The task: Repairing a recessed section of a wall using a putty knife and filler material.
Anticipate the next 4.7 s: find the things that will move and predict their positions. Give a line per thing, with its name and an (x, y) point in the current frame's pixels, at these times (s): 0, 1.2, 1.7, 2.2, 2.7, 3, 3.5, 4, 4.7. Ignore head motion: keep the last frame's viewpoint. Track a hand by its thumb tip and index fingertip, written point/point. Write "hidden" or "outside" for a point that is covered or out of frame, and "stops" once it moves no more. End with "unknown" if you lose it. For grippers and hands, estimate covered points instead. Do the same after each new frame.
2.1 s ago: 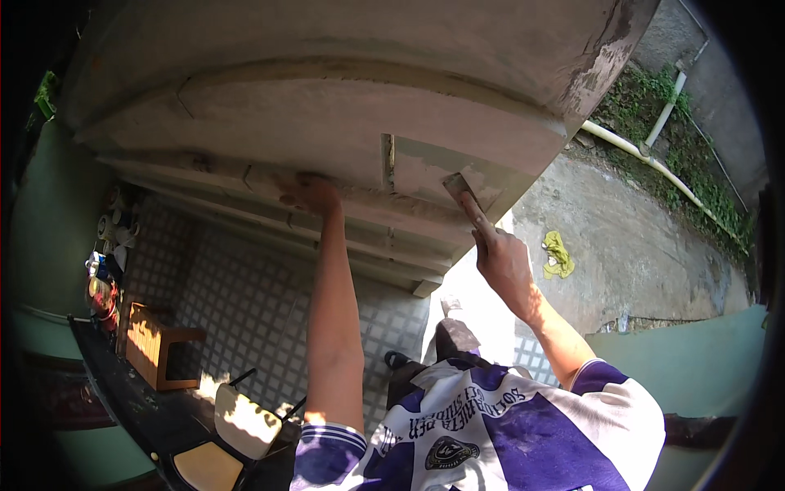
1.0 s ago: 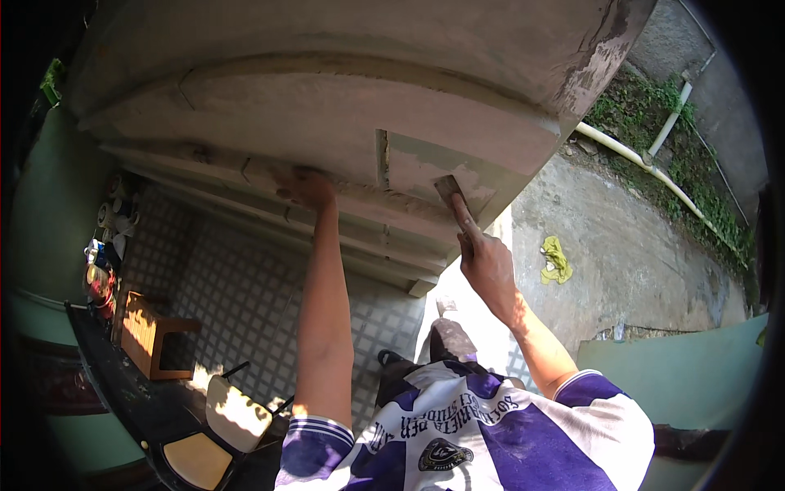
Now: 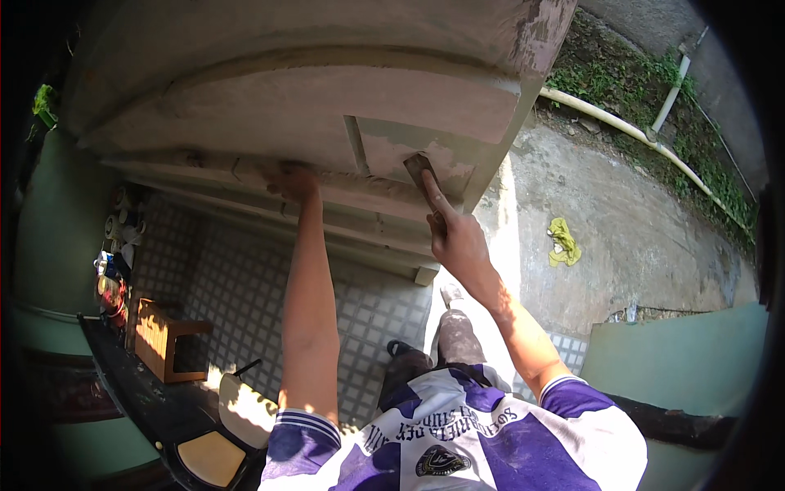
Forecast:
putty knife with dark handle: (433, 191) (439, 241) (434, 206) (436, 196) (439, 192) (443, 190) (434, 185) stops
left hand: (283, 163)/(257, 170) (346, 167)/(285, 171) (392, 166)/(337, 146) (417, 181)/(412, 176) (420, 180)/(421, 178) (423, 178)/(424, 175) (415, 172)/(416, 172) stops
right hand: (435, 222)/(431, 172) (436, 263)/(442, 256) (431, 221)/(431, 231) (438, 199)/(438, 227) (440, 198)/(443, 222) (443, 197)/(446, 216) (434, 189)/(438, 211) (432, 193)/(431, 192) (431, 194)/(428, 193)

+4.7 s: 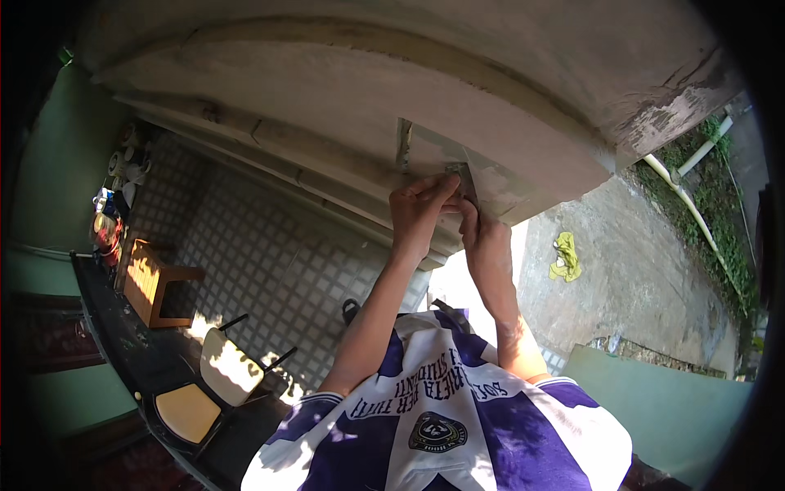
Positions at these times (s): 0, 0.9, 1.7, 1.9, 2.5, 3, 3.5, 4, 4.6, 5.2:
putty knife with dark handle: (470, 196) (469, 196) (468, 208) (466, 205) (471, 204) (481, 181) (455, 216) (472, 233) (494, 250) (528, 229)
left hand: (453, 180)/(452, 180) (453, 178)/(452, 175) (458, 183)/(454, 176) (458, 180)/(454, 173) (460, 179)/(458, 174) (461, 165)/(461, 160) (422, 182)/(426, 180) (429, 191)/(442, 182) (446, 217)/(445, 204) (296, 139)/(272, 157)
right hand: (466, 207)/(461, 203) (471, 207)/(465, 206) (463, 211)/(447, 230) (461, 208)/(445, 227) (468, 207)/(454, 216) (477, 187)/(467, 198) (455, 258)/(465, 218) (473, 331)/(487, 290) (527, 323)/(514, 305) (577, 267)/(541, 271)

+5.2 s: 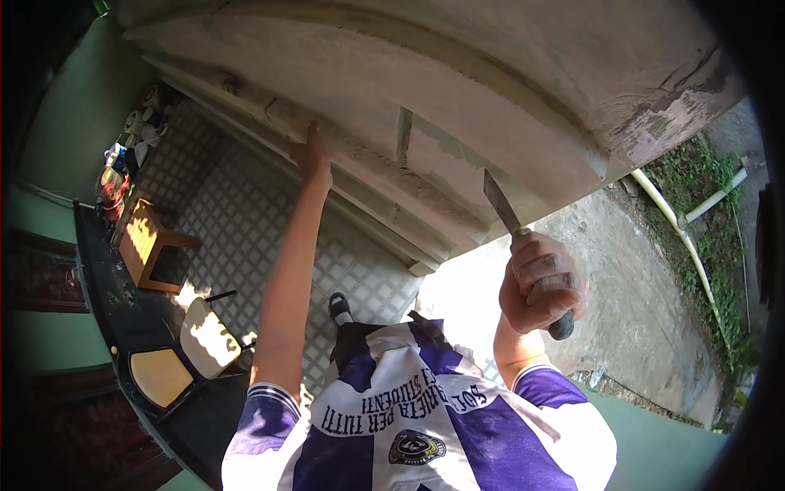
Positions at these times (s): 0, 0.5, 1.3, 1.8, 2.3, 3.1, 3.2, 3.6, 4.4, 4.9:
putty knife with dark handle: (518, 231) (497, 220) (479, 197) (492, 212) (480, 201) (485, 208) (479, 200) (482, 201) (481, 200) (491, 210)
right hand: (561, 275)/(526, 278) (539, 268)/(512, 276) (512, 234)/(497, 255) (510, 264)/(500, 273) (493, 245)/(485, 261) (506, 228)/(492, 249) (514, 240)/(498, 261) (512, 238)/(498, 258) (521, 252)/(501, 264) (533, 259)/(510, 271)

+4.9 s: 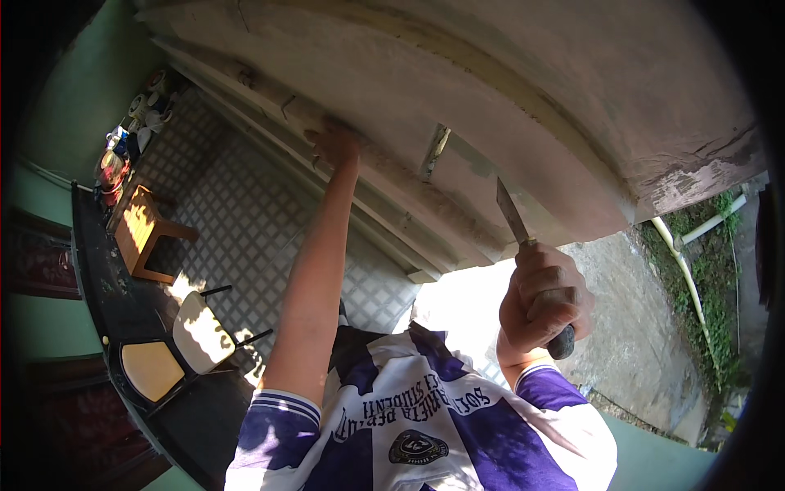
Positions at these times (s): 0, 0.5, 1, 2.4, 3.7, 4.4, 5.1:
putty knife with dark handle: (526, 244) (519, 225) (516, 229) (504, 228) (524, 233) (511, 221) (507, 226)
right hand: (566, 298)/(536, 302) (560, 279)/(530, 287) (563, 288)/(535, 290) (541, 268)/(522, 289) (559, 280)/(532, 290) (558, 270)/(531, 286) (539, 259)/(524, 280)

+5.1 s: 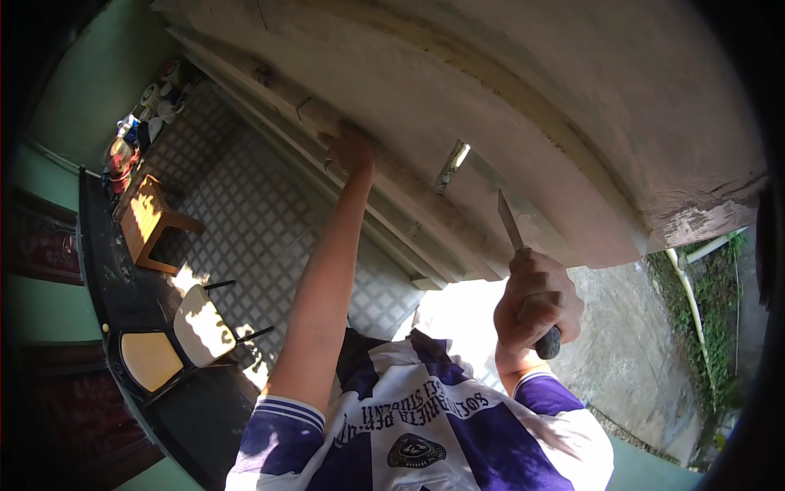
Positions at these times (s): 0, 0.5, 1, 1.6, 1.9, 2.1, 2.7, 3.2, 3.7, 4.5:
right hand: (550, 286)/(533, 303) (532, 290)/(523, 312) (540, 294)/(525, 309) (545, 291)/(528, 304) (546, 284)/(524, 300) (531, 291)/(521, 313) (553, 297)/(529, 305) (562, 292)/(536, 307) (546, 284)/(523, 296) (546, 285)/(523, 296)

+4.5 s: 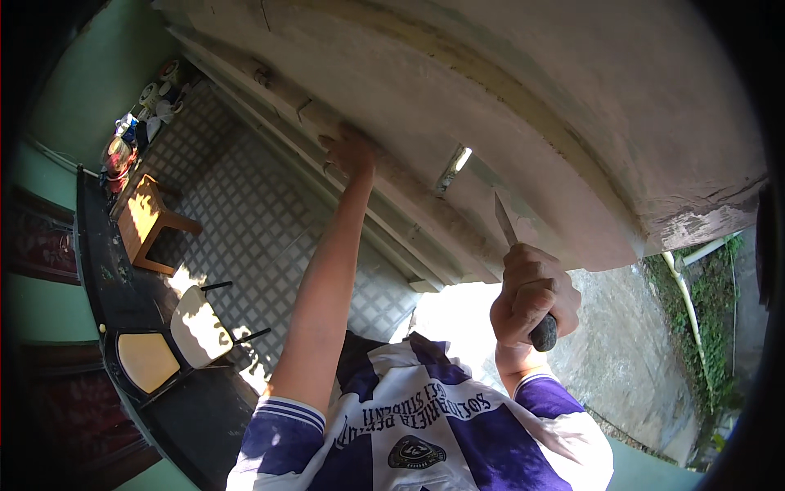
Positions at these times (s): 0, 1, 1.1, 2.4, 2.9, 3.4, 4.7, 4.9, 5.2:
putty knife with dark handle: (515, 245) (540, 258) (535, 248) (524, 245) (526, 252) (518, 231) (550, 263) (530, 253) (527, 246)
right hand: (543, 287)/(520, 298) (568, 304)/(534, 312) (573, 300)/(536, 309) (561, 298)/(534, 314) (558, 286)/(531, 305) (559, 271)/(537, 294) (586, 321)/(551, 324) (567, 305)/(540, 316) (565, 293)/(538, 305)

